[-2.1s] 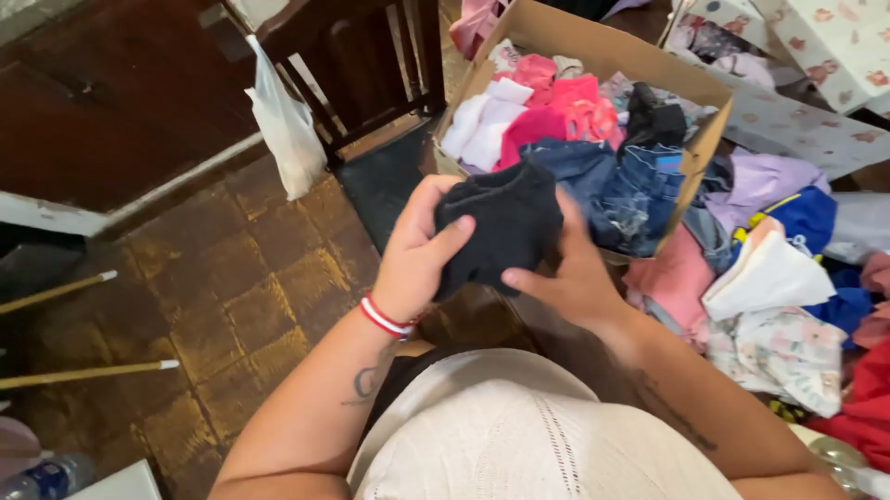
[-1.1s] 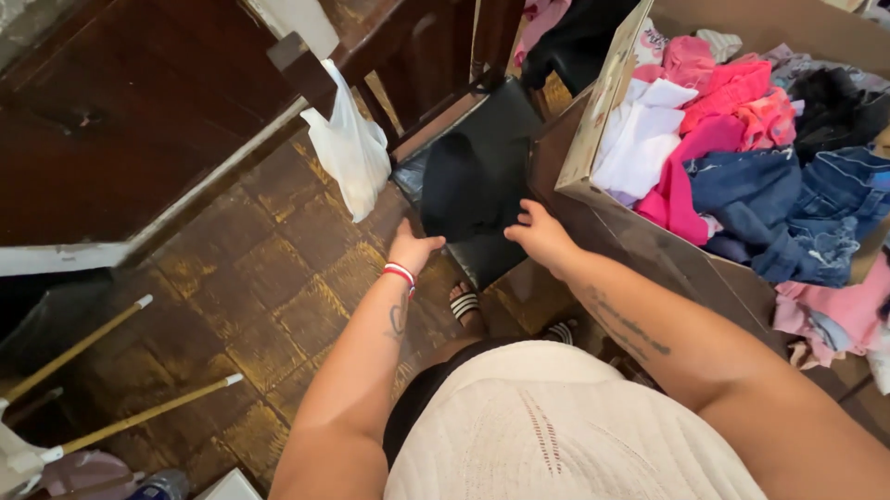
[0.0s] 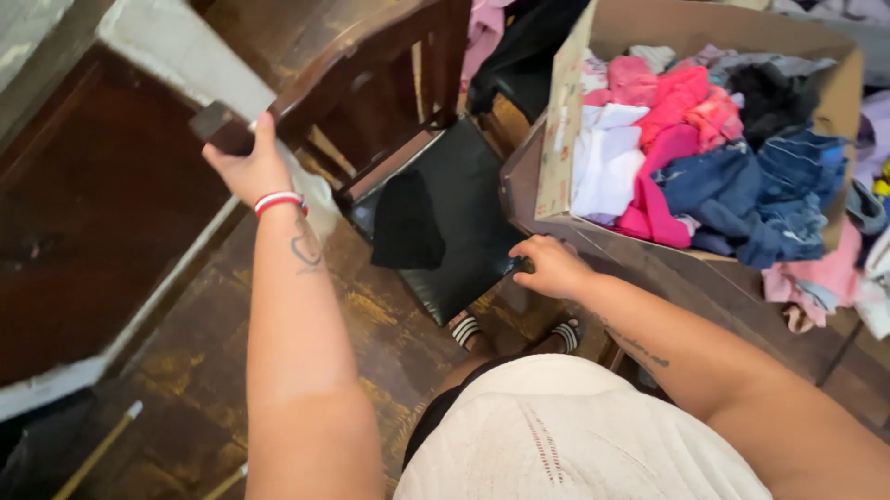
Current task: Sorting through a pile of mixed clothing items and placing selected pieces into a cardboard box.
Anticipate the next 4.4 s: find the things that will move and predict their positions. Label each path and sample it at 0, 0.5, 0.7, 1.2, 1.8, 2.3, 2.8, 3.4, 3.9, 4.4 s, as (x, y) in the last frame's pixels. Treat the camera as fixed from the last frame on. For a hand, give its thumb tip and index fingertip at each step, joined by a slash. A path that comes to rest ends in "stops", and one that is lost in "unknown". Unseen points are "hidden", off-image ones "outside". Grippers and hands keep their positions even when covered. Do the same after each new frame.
black folded garment: (406, 224) (406, 224) (406, 224) (414, 221) (420, 217) (438, 232) (529, 175) (848, 310) outside outside
wooden chair with black seat: (396, 167) (404, 165) (407, 150) stops
left hand: (271, 115)/(211, 134) (309, 170)/(234, 188) (466, 202)/(423, 159) (433, 254)/(410, 241) (429, 245)/(379, 239) (443, 254)/(430, 260) (524, 236)/(517, 222) (845, 275)/(836, 302) outside outside
right hand: (516, 277)/(513, 255) (532, 272)/(525, 259) (581, 226)/(572, 211) (637, 197)/(641, 172) (642, 179)/(640, 157) (644, 192)/(645, 167) (696, 206)/(700, 179) outside/(884, 291) outside outside

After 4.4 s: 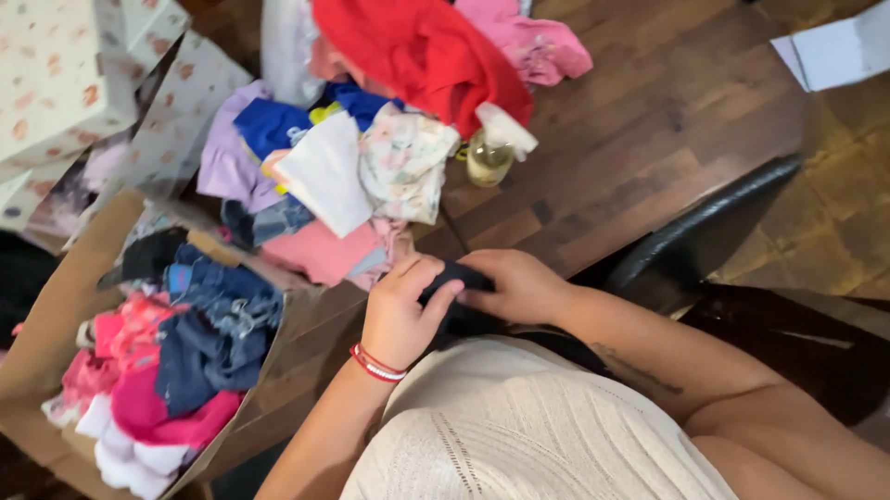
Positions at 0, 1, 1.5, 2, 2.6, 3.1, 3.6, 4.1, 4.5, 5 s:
black folded garment: (456, 285) (590, 190) (590, 190) (590, 190) (590, 190) (590, 190) (590, 190) hidden hidden hidden
ripped denim shorts: (234, 306) (224, 295) (184, 311) (307, 311) (411, 277) (469, 291) (671, 160) (602, 157) (619, 163) (619, 163)
navy blue shorts: (192, 361) (192, 361) (192, 361) (192, 361) (192, 361) (192, 361) (192, 361) (192, 361) (192, 361) (177, 373)
left hand: (460, 281)/(447, 276) (271, 327)/(246, 312) (142, 368)/(110, 346) (210, 424)/(219, 400) (373, 260)/(371, 248) (463, 249)/(475, 234) (447, 261)/(452, 237) (417, 287)/(421, 266) (319, 345)/(312, 323) (193, 390)/(157, 385)
right hand: (459, 298)/(451, 272) (419, 283)/(399, 268) (293, 327)/(284, 315) (296, 275)/(292, 269) (407, 285)/(406, 254) (494, 303)/(457, 255) (636, 207)/(666, 181) (562, 218)/(579, 179) (356, 310)/(346, 294) (263, 362)/(254, 355)

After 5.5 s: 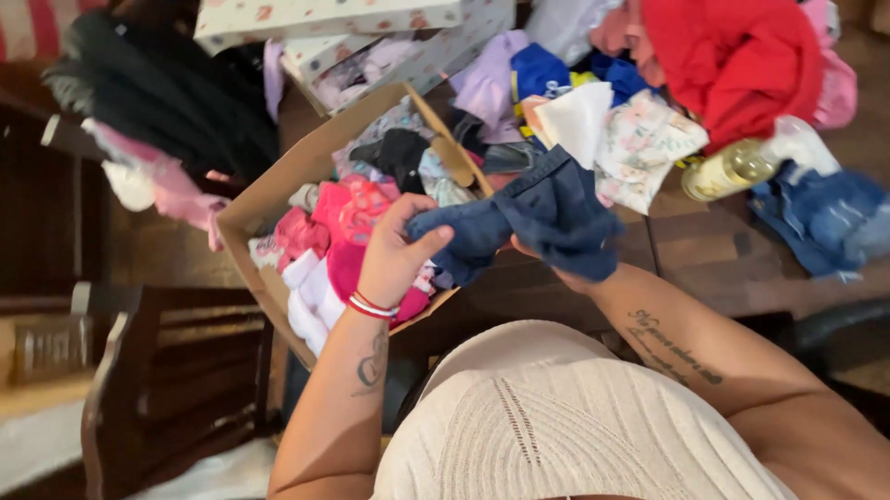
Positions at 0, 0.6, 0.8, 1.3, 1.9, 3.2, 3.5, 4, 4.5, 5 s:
navy blue shorts: (521, 219) (603, 217) (626, 238) (682, 297) (844, 201) (791, 257) stops
light blue patterned shorts: (442, 178) (442, 178) (442, 178) (442, 178) (442, 178) (442, 178) (458, 207) (521, 220) (582, 237) (639, 215)
left hand: (451, 228)/(437, 207) (565, 212)/(563, 231) (605, 211)/(596, 232) (683, 282)/(684, 278) (721, 256)/(745, 251) (453, 250)/(435, 235) (460, 228)/(447, 222) (451, 235)/(465, 216) (588, 248)/(581, 184) (605, 205)/(625, 189)
right hand: (499, 233)/(485, 209) (660, 187)/(653, 194) (731, 213)/(734, 218) (693, 293)/(680, 254) (829, 234)/(846, 181) (539, 295)/(519, 278) (521, 283)/(505, 272) (537, 218)/(534, 227) (592, 224)/(569, 198) (673, 236)/(677, 212)

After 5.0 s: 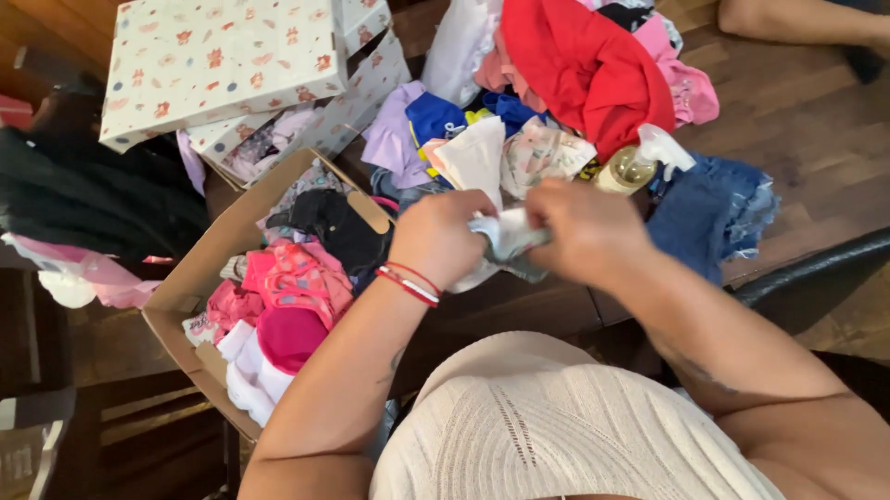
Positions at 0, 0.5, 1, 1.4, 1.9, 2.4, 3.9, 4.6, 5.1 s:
ripped denim shorts: (741, 206) (741, 206) (741, 206) (741, 206) (741, 206) (741, 206) (741, 206) (741, 206) (729, 182)
navy blue shorts: (688, 222) (688, 222) (688, 222) (688, 222) (688, 222) (688, 222) (688, 222) (688, 222) (746, 134)
light blue patterned shorts: (503, 239) (540, 226) (563, 235) (574, 238) (617, 244) (596, 241) (631, 265) (647, 252) (726, 218)
left hand: (475, 235)/(492, 216) (465, 221)/(490, 207) (546, 223)/(530, 228) (529, 231)/(547, 218) (550, 291)/(582, 232) (568, 211)/(583, 199) (627, 242)/(597, 222) (622, 255)/(602, 234) (613, 251)/(606, 239)
right hand: (540, 251)/(540, 229) (630, 200)/(610, 188) (634, 201)/(610, 181) (660, 195)/(636, 186) (674, 209)/(651, 209) (695, 177)/(665, 155) (661, 272)/(659, 243) (684, 254)/(730, 241) (791, 197)/(789, 179)

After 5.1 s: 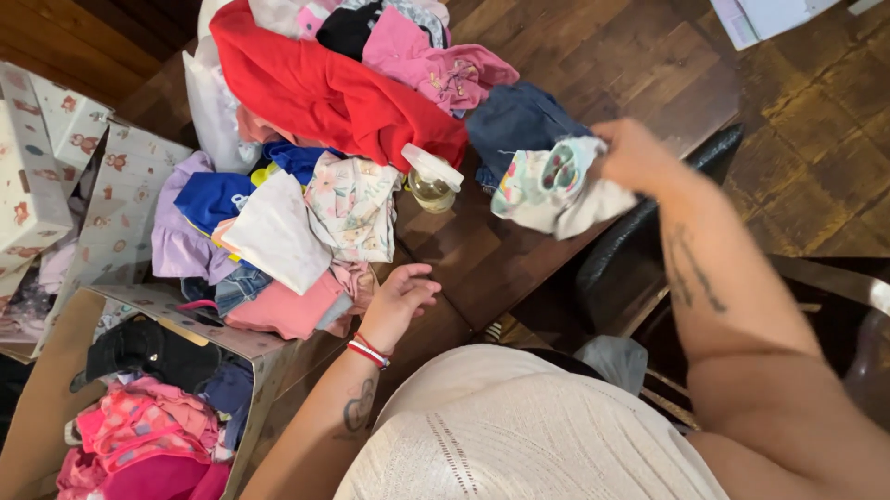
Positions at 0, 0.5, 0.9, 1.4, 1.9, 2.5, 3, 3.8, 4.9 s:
ripped denim shorts: (535, 160) (553, 189) stops
navy blue shorts: (512, 122) (507, 172) stops
light blue patterned shorts: (559, 186) (554, 128) stops
pink checkered shorts: (150, 417) (150, 417) (150, 417) (150, 417) (144, 414) (118, 375) (143, 400) (266, 289) (559, 132)
left hand: (430, 287)/(429, 270) (425, 298)/(424, 281) (385, 326)/(379, 312) (247, 437)/(239, 426) (141, 430)/(135, 435) outside outside (311, 404)/(257, 346) (419, 318)/(425, 282)
right hand: (580, 172)/(576, 150) (504, 201)/(523, 149) (450, 276)/(436, 260) (263, 396)/(253, 400) (210, 443)/(216, 425) (119, 434)/(132, 429) (60, 436)/(73, 447) (208, 390)/(214, 328) (485, 204)/(511, 149)

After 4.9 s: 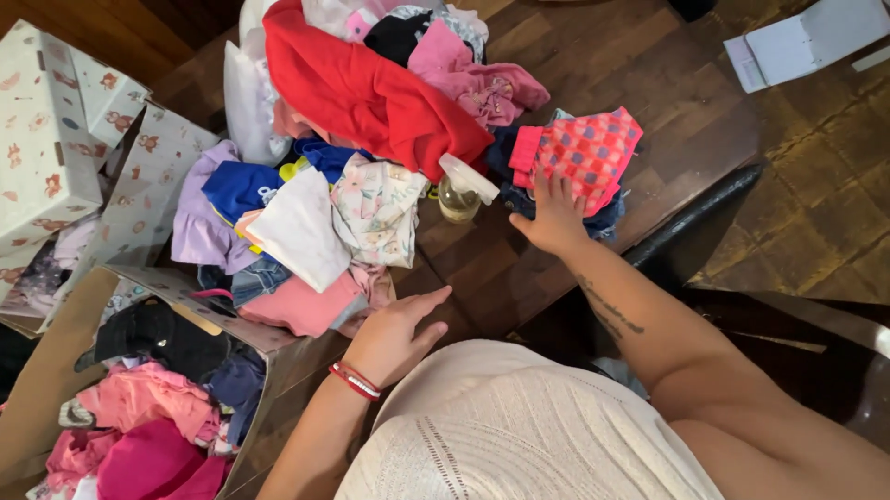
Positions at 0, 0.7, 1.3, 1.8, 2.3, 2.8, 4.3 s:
magenta shorts: (156, 465) (156, 465) (149, 473) outside (94, 497) outside (317, 351)
left hand: (442, 327)/(449, 291) (354, 377)/(353, 341) (141, 489)/outside outside/(51, 478) outside outside (273, 377)/(256, 338)
right hand: (508, 219)/(538, 168) (366, 339)/(357, 332) (252, 438)/(225, 416) (217, 450)/(186, 414) (105, 490)/(73, 435) outside (327, 299)/(300, 256)

